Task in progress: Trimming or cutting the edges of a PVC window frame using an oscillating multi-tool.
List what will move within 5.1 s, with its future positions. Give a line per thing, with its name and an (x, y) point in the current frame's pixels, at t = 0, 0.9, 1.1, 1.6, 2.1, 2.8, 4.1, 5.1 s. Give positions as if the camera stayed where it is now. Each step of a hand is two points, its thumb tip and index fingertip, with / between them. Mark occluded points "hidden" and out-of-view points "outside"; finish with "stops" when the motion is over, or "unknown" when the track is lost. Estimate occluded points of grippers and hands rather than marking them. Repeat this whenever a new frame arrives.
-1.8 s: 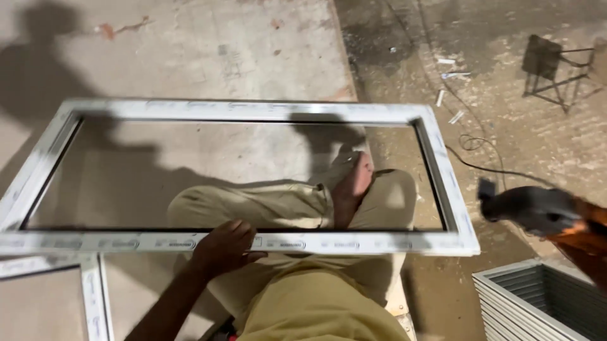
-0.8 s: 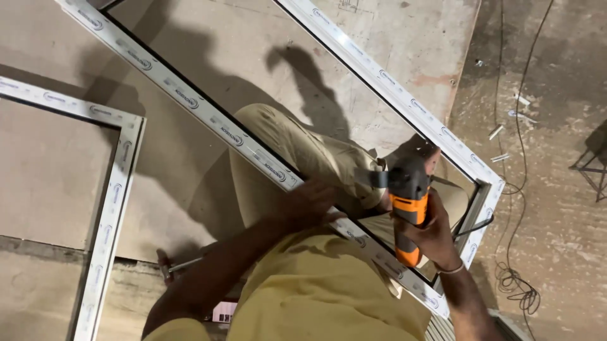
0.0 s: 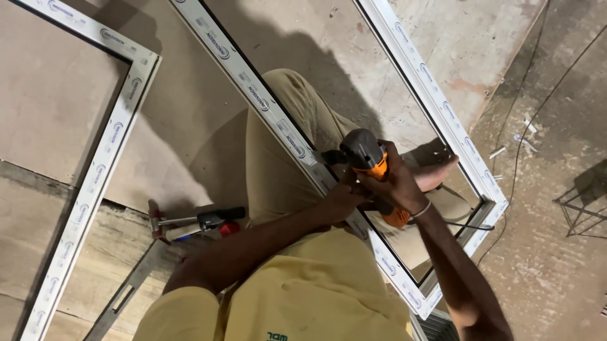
orange and black oscillating multi-tool: (374, 170) (372, 169) (372, 169) (372, 168) (372, 168) (371, 167) (368, 161) (363, 158)
left hand: (367, 197)/(365, 160) (369, 192)/(367, 157) (370, 191)/(368, 160) (371, 192)/(369, 161) (370, 193)/(369, 159) (373, 196)/(369, 157) (355, 158)/(374, 163) (349, 156)/(367, 161)
right hand: (361, 179)/(371, 145) (359, 177)/(375, 142) (360, 178)/(376, 141) (358, 177)/(374, 141) (359, 178)/(375, 142) (357, 178)/(375, 141) (354, 170)/(373, 133) (350, 175)/(370, 131)

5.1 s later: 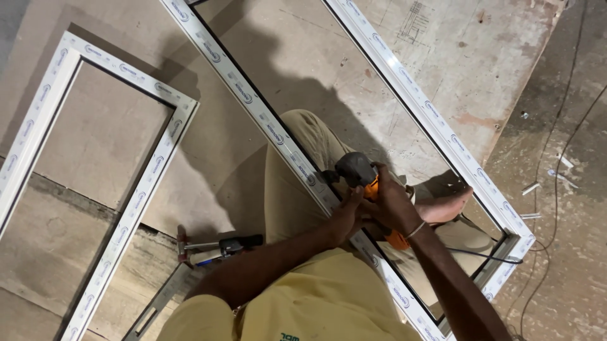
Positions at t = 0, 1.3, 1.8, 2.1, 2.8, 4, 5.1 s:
orange and black oscillating multi-tool: (370, 189) (365, 186) (365, 185) (364, 184) (362, 181) (360, 179) (358, 176)
left hand: (357, 188)/(375, 193) (350, 180)/(376, 204) (349, 179)/(376, 200) (348, 177)/(376, 189) (346, 176)/(375, 189) (342, 173)/(369, 197) (343, 171)/(367, 179)
right hand: (357, 205)/(374, 164) (355, 200)/(370, 161) (353, 200)/(371, 160) (352, 198)/(371, 159) (350, 198)/(368, 158) (347, 192)/(364, 155) (346, 189)/(362, 151)

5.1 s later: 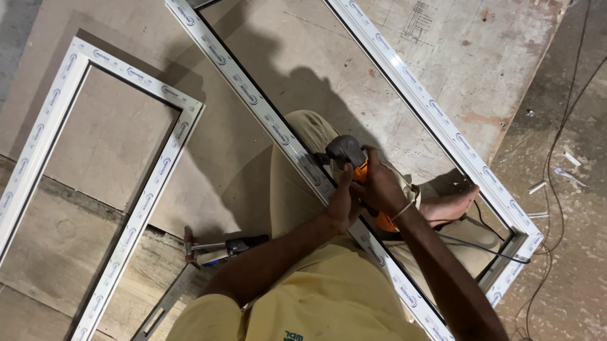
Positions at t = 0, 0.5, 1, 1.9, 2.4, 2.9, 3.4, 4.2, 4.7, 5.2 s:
orange and black oscillating multi-tool: (360, 172) (359, 171) (359, 170) (358, 170) (355, 167) (370, 181) (371, 182) (362, 172) (378, 189) (379, 190)
left hand: (345, 167)/(370, 175) (343, 166)/(368, 183) (344, 166)/(369, 172) (344, 168)/(372, 174) (343, 171)/(367, 169) (372, 193)/(382, 190) (376, 198)/(379, 197) (363, 188)/(367, 180) (376, 208)/(381, 202) (367, 191)/(382, 194)
right hand: (348, 185)/(365, 147) (348, 185)/(364, 147) (347, 183)/(364, 146) (346, 184)/(361, 145) (345, 175)/(356, 141) (355, 187)/(370, 155) (358, 189)/(373, 156) (348, 179)/(361, 150) (364, 202)/(377, 161) (367, 199)/(380, 162)

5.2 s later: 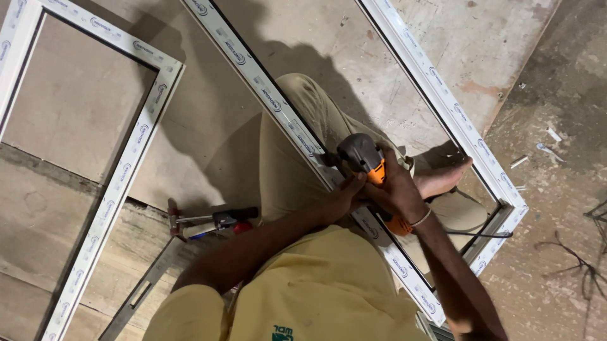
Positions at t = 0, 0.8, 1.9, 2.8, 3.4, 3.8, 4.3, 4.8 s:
left hand: (361, 174)/(375, 177) (360, 175)/(373, 177) (361, 176)/(377, 189) (361, 175)/(377, 183) (363, 172)/(384, 191) (362, 172)/(382, 192) (360, 171)/(381, 183) (359, 167)/(381, 175)

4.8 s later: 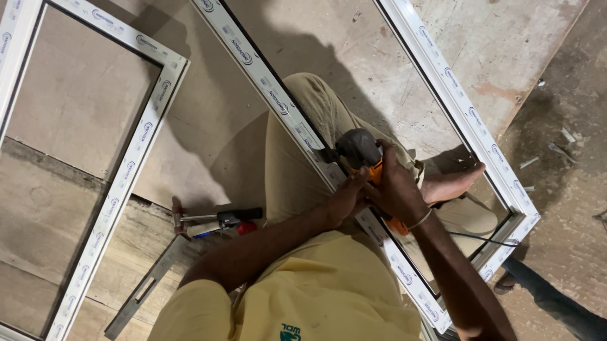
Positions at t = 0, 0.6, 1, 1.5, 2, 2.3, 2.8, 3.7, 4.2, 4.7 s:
orange and black oscillating multi-tool: (374, 170) (371, 168) (371, 167) (370, 166) (368, 165) (368, 165) (367, 162) (365, 162) stops
left hand: (362, 167)/(384, 175) (359, 167)/(383, 191) (358, 164)/(381, 174) (358, 166)/(382, 172) (357, 165)/(379, 170) (356, 164)/(378, 165) (355, 161)/(382, 168) (353, 161)/(378, 167) stops
right hand: (359, 183)/(379, 140) (358, 182)/(379, 140) (358, 181)/(377, 139) (357, 181)/(377, 138) (355, 177)/(374, 136) (355, 175)/(374, 135) (355, 176)/(373, 133) (352, 172)/(370, 133) (351, 169)/(369, 131) (351, 171)/(367, 129)

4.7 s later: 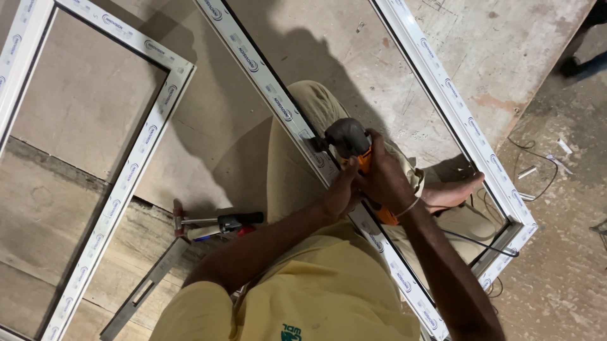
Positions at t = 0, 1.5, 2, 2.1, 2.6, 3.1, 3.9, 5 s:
orange and black oscillating multi-tool: (362, 159) (359, 156) (359, 156) (359, 156) (358, 155) (358, 154) (367, 168) (374, 178)
left hand: (349, 160)/(375, 166) (346, 156)/(372, 157) (347, 155)/(372, 154) (348, 154)/(372, 155) (351, 155)/(374, 157) (348, 156)/(372, 161) (369, 178)/(380, 178) (367, 177)/(382, 200)
right hand: (351, 172)/(367, 131) (347, 165)/(365, 127) (347, 164)/(365, 127) (347, 164)/(365, 127) (349, 169)/(365, 127) (348, 164)/(364, 124) (358, 187)/(373, 140) (361, 193)/(378, 152)

